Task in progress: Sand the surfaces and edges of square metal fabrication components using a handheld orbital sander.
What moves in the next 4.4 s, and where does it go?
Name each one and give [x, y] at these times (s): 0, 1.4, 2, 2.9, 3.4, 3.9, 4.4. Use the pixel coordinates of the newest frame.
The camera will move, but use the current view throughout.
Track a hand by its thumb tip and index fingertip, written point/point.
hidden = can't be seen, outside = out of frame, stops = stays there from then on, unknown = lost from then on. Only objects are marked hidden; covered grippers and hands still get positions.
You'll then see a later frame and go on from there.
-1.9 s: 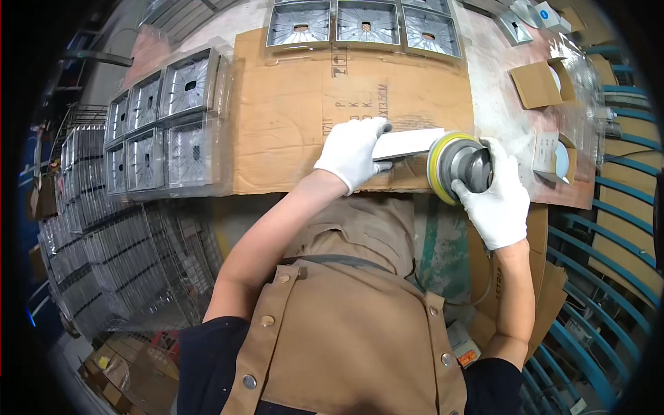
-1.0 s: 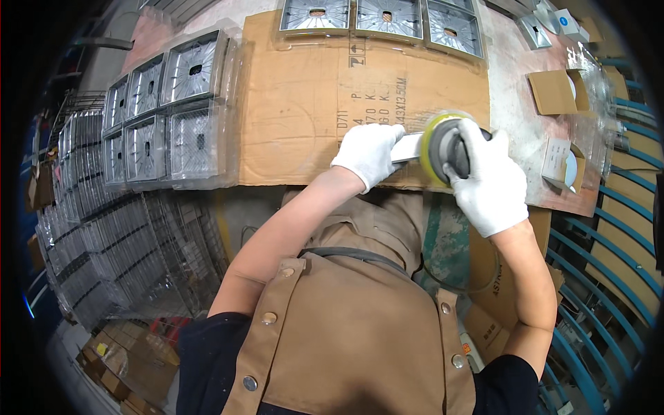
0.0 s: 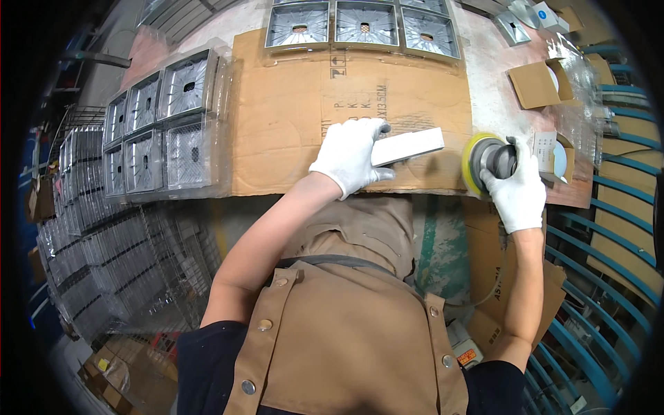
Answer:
orbital sander with yellow pad: [489, 163] [444, 168] [447, 161] [446, 156] [448, 152] [448, 157] [448, 142]
left hand: [387, 167]/[384, 131] [401, 151]/[395, 140] [399, 150]/[396, 138] stops
right hand: [489, 168]/[512, 135] [452, 183]/[465, 137] [454, 175]/[465, 133] [453, 169]/[466, 127] [456, 160]/[468, 122] [454, 166]/[466, 124] [454, 149]/[470, 110]

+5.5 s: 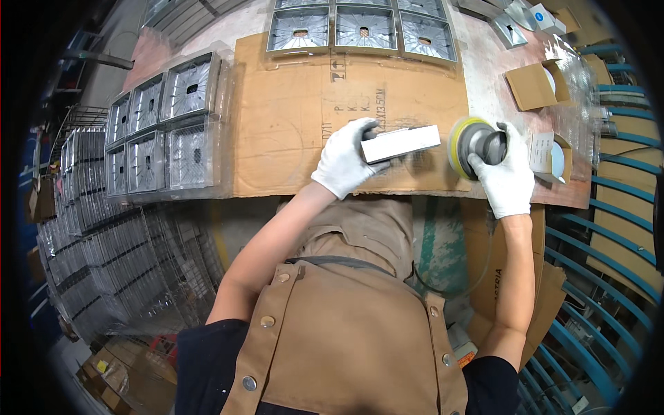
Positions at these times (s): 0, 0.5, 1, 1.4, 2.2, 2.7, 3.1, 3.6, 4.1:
orbital sander with yellow pad: [477, 147] [405, 134] [412, 134] [405, 133] [471, 169] [473, 152] [401, 153] [420, 162] [379, 168]
square metal housing: [400, 144] [378, 150] [386, 162] [380, 153] [424, 144] [398, 144] [376, 157] [393, 156] [421, 149]
left hand: [388, 162]/[377, 124] [381, 156]/[379, 139] [389, 168]/[388, 148] [385, 163]/[382, 143] [425, 152]/[416, 139] [383, 167]/[373, 148] [386, 164]/[379, 147] [386, 166]/[378, 152] [384, 159]/[379, 153]
right hand: [474, 155]/[500, 124] [415, 149]/[422, 106] [416, 153]/[425, 118] [411, 150]/[420, 116] [471, 174]/[503, 147] [470, 165]/[504, 124] [408, 167]/[410, 122] [426, 180]/[431, 132] [396, 193]/[388, 147]

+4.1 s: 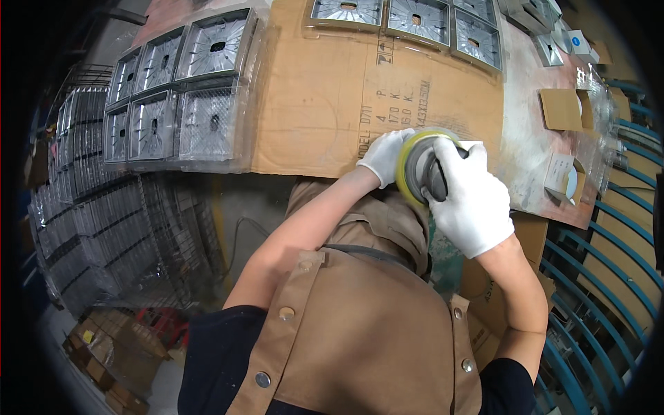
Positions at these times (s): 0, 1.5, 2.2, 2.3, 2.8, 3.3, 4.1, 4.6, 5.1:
orbital sander with yellow pad: [427, 168] [467, 167] [481, 154] [476, 153] [473, 150] [480, 151] [476, 151] [495, 163] [439, 190]
square metal housing: [456, 150] [422, 150] [421, 139] [408, 135] [378, 122] [392, 136] [432, 153] [436, 154] [442, 151]
left hand: [418, 154]/[414, 146] [408, 149]/[414, 149] [410, 141]/[405, 120] [384, 117]/[392, 110] [343, 88]/[371, 94] [363, 104]/[395, 109] [420, 170]/[401, 138] [409, 149]/[410, 148] [420, 160]/[412, 151]
right hand: [440, 196]/[442, 149] [477, 183]/[496, 141] [478, 160]/[510, 140] [473, 159]/[502, 139] [468, 152]/[495, 137] [463, 151]/[499, 134] [482, 171]/[480, 135] [495, 170]/[516, 150] [443, 212]/[447, 171]

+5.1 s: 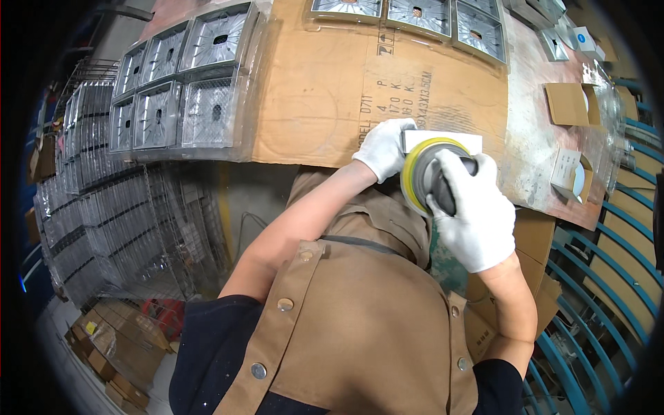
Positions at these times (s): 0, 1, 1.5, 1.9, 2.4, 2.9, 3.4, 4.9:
orbital sander with yellow pad: [437, 176] [424, 171] [425, 166] [431, 150] [469, 145] [427, 168] [433, 153] [507, 149]
square metal housing: [443, 140] [451, 143] [459, 141] [448, 143] [435, 147] [454, 141] [481, 137] [424, 140]
right hand: [442, 201]/[444, 156] [436, 195]/[430, 147] [439, 191]/[435, 143] [447, 164]/[444, 116] [472, 161]/[478, 113] [436, 194]/[435, 146] [443, 173]/[446, 125] [507, 144]/[534, 132]

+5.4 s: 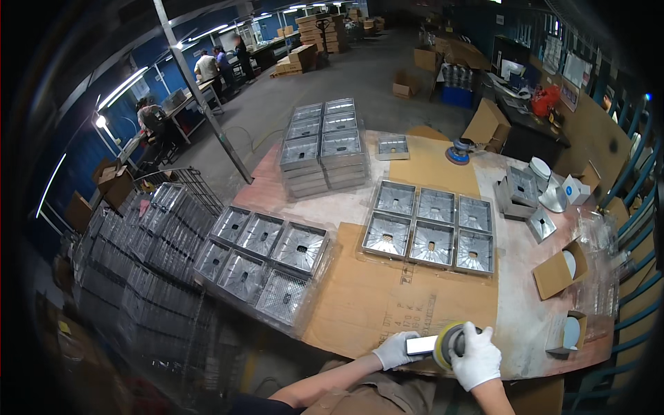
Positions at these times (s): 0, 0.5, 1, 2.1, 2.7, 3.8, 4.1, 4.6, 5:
orbital sander with yellow pad: [453, 344] [479, 341] [469, 333] [475, 332] [475, 332] [468, 331] [470, 332] [471, 333] [457, 334]
square metal housing: [424, 345] [423, 326] [439, 309] [280, 290] stops
square metal housing: [242, 278] [242, 278] [242, 278] [242, 278] [242, 271] [421, 321] [411, 349] [413, 335] [413, 335]
left hand: [422, 357]/[420, 343] [412, 354]/[411, 335] [433, 337]/[429, 316] [302, 296]/[301, 291] [265, 272]/[261, 271] [418, 344]/[409, 330] [395, 363]/[392, 351] [400, 344]/[398, 330] [399, 343]/[397, 328]
right hand: [454, 353]/[468, 329] [478, 340]/[504, 320] [461, 338]/[490, 323] [468, 331]/[496, 315] [470, 334]/[496, 318] [466, 330]/[490, 316] [466, 333]/[490, 317] [466, 333]/[491, 316] [456, 339]/[479, 307]

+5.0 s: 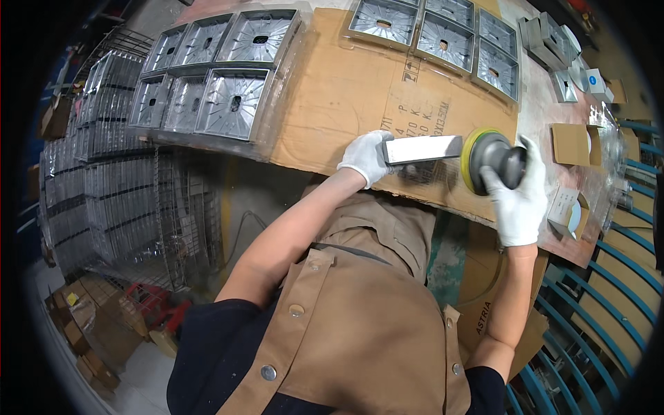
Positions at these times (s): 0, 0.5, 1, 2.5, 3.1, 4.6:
orbital sander with yellow pad: [492, 163] [444, 143] [459, 146] [491, 185] [475, 151] [450, 186]
square metal housing: [422, 150] [408, 154] [411, 152] [421, 155] [423, 159] [429, 157]
left hand: [403, 160]/[397, 139] [393, 158]/[391, 147] [389, 145]/[396, 140] [394, 127]/[412, 115] [408, 129]/[431, 123] [423, 128]/[430, 121]
right hand: [490, 170]/[524, 137] [449, 156]/[460, 119] [462, 159]/[477, 120] [490, 193]/[511, 168] [479, 162]/[486, 132] [452, 206]/[457, 173]

